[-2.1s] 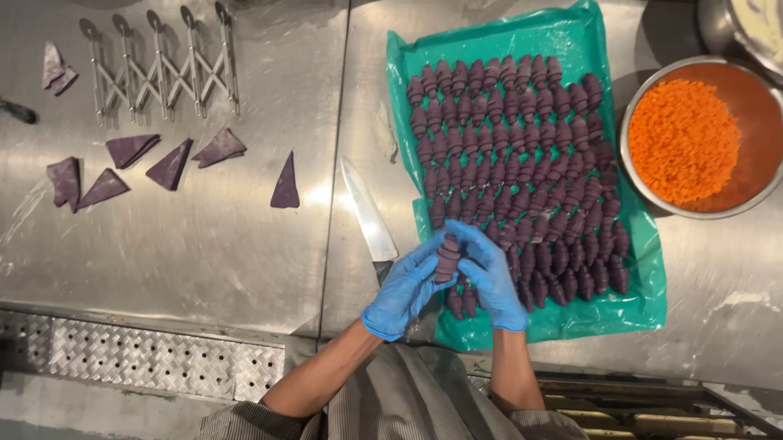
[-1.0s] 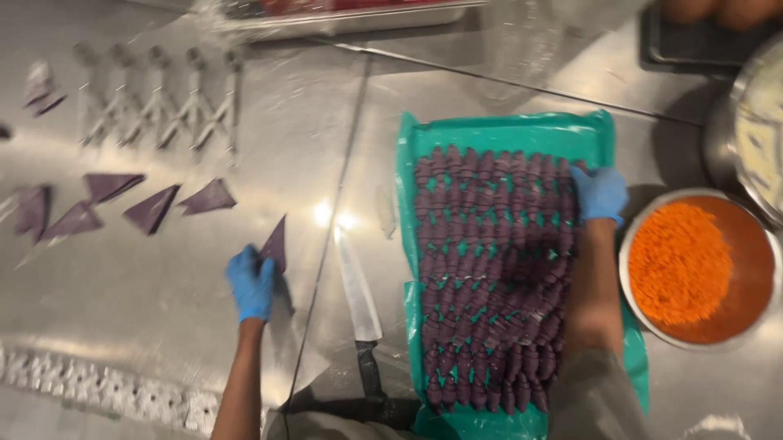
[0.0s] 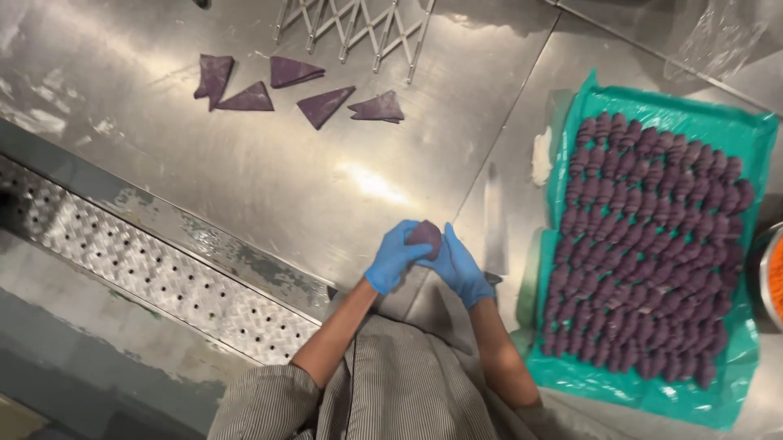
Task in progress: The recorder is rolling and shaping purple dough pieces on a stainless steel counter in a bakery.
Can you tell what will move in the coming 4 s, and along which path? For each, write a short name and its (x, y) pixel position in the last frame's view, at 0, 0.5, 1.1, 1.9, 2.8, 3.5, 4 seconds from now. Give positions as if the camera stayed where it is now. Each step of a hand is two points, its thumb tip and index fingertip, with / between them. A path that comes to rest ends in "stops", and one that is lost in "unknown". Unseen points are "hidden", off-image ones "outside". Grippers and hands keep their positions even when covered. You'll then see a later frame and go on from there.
purple dough piece: (425, 237) (398, 260) (404, 251) (412, 231) (402, 235) (395, 243) (393, 243)
left hand: (428, 245)/(426, 227) (390, 270)/(395, 262) (404, 310)/(407, 270) (413, 316)/(414, 276) (383, 293)/(390, 271) (375, 266)/(380, 263) (386, 264)/(386, 252)
right hand: (449, 227)/(420, 230) (412, 241)/(402, 238) (408, 239)/(405, 238) (433, 169)/(428, 171) (405, 277)/(412, 259) (405, 279)/(407, 269) (405, 270)/(409, 264)

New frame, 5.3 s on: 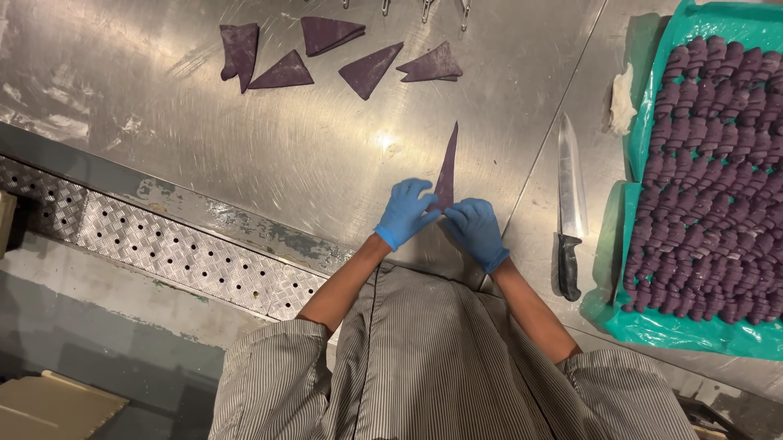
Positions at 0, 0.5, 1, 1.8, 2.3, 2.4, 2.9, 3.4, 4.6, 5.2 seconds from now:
purple dough piece: (447, 181) (447, 180) (448, 175) (453, 159) (459, 172) (461, 180) (479, 197) (493, 202) (517, 199) (544, 202)
left hand: (435, 209)/(433, 196) (434, 207)/(436, 190) (437, 201)/(442, 187) (450, 180)/(467, 163) (442, 169)/(450, 165) (444, 178)/(455, 174) (465, 202)/(474, 190) (474, 206)/(481, 189) (493, 206)/(499, 186) (506, 199)/(510, 174)
right hand: (444, 223)/(449, 208) (447, 211)/(449, 199) (447, 201)/(451, 189) (454, 182)/(458, 168) (464, 178)/(463, 148) (468, 184)/(465, 153) (482, 203)/(476, 169) (498, 205)/(496, 174) (519, 202)/(518, 172) (528, 213)/(528, 185)

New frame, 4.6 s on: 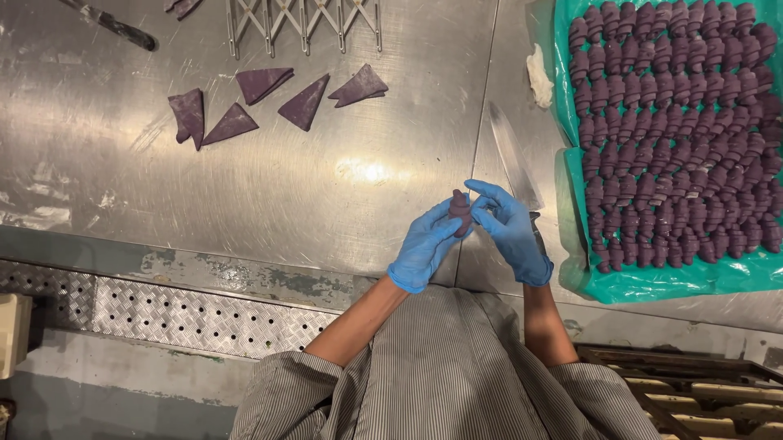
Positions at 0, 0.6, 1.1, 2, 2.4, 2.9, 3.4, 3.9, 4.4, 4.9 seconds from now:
purple dough piece: (460, 213) (490, 210) (632, 161) (769, 6) outside outside outside outside hidden hidden
flour-dusted purple dough piece: (360, 84) (360, 84) (360, 84) (360, 84) (360, 84) (380, 80) (382, 80) (366, 79) (386, 202) (399, 207)
left hand: (454, 221)/(460, 200) (467, 211)/(470, 186) (484, 183)/(476, 160) (421, 206)/(394, 185) (439, 182)/(423, 156) (369, 86)/(363, 72) (381, 86)/(383, 70) (374, 88)/(379, 79) (374, 228)/(371, 199) (387, 221)/(391, 211)
right hand: (476, 213)/(470, 184) (489, 221)/(486, 194) (621, 163)/(614, 163) (734, 25)/(750, 38) (749, 44)/(744, 68) (611, 212)/(624, 203) (508, 222)/(516, 210) (465, 215)/(463, 206) (398, 204)/(393, 208) (406, 204)/(400, 196)

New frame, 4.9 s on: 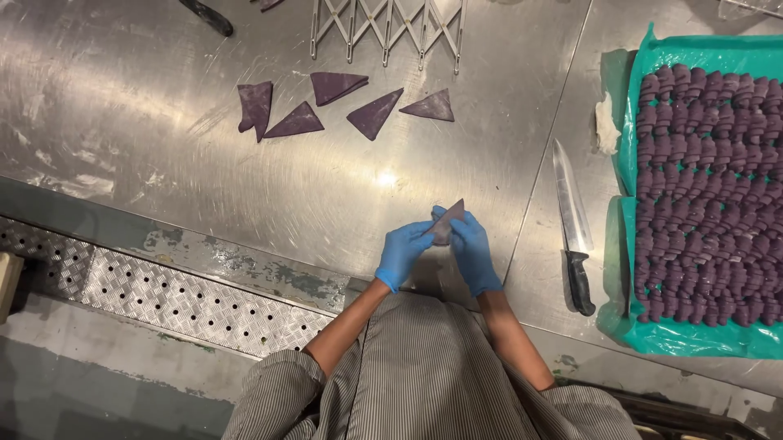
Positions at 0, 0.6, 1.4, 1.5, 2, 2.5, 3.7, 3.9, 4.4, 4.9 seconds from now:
flour-dusted purple dough piece: (448, 224) (439, 230) (446, 233) (441, 231) (432, 226) (432, 222) (442, 194) (439, 200) (436, 211) (435, 211)
left hand: (431, 236)/(433, 226) (423, 232)/(431, 227) (421, 237)/(434, 233) (419, 238)/(428, 232) (427, 252)/(406, 235) (444, 280)/(439, 237) (448, 281)/(446, 239) (447, 278)/(445, 237) (412, 241)/(419, 226) (406, 235)/(414, 229)
right hand: (454, 222)/(447, 213) (459, 218)/(448, 203) (459, 212)/(438, 210) (456, 211)/(438, 207) (436, 210)/(427, 207) (434, 209)/(424, 207) (467, 103)/(456, 108) (469, 112)/(460, 113) (446, 254)/(451, 236) (443, 249)/(443, 239)

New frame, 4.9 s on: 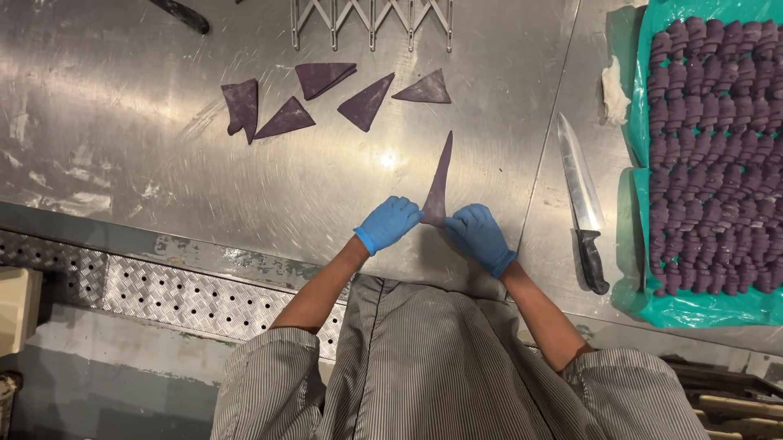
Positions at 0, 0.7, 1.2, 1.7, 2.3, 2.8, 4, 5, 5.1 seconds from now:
flour-dusted purple dough piece: (437, 194) (437, 193) (438, 193) (438, 192) (440, 190) (440, 188) (442, 185) (445, 180) (446, 174)
left hand: (409, 220)/(417, 213) (422, 208)/(422, 200) (420, 225)/(427, 209) (429, 223)/(424, 218) (429, 216)/(426, 210) (432, 218)/(433, 208) (437, 211)/(439, 200) (441, 198)/(443, 185) (440, 196)/(455, 177)
right hand: (448, 232)/(447, 222) (445, 216)/(448, 216) (442, 229)/(444, 213) (439, 226)/(447, 219) (438, 227)/(445, 216) (441, 224)/(443, 208) (442, 213)/(444, 202) (444, 203)/(446, 186) (445, 200)/(448, 187)

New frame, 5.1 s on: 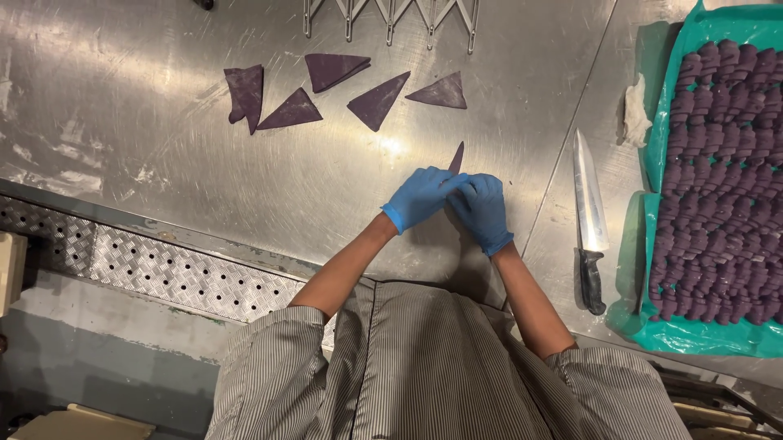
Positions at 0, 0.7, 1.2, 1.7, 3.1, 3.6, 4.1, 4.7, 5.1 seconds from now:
flour-dusted purple dough piece: (454, 170) (458, 183) (497, 191) (516, 193) (573, 205) (631, 186) (678, 22) (654, 13) (664, 6)
left hand: (445, 192)/(463, 174) (448, 180)/(458, 171) (485, 203)/(494, 185) (500, 198)/(509, 179) (564, 212)/(570, 184) (618, 180)/(607, 150) (501, 198)/(475, 171) stops
right hand: (450, 197)/(455, 184) (467, 189)/(467, 158) (500, 208)/(499, 165) (532, 208)/(528, 161) (591, 212)/(594, 173) (642, 199)/(637, 170) (678, 20)/(672, 31) (647, 13)/(656, 23) (658, 2)/outside

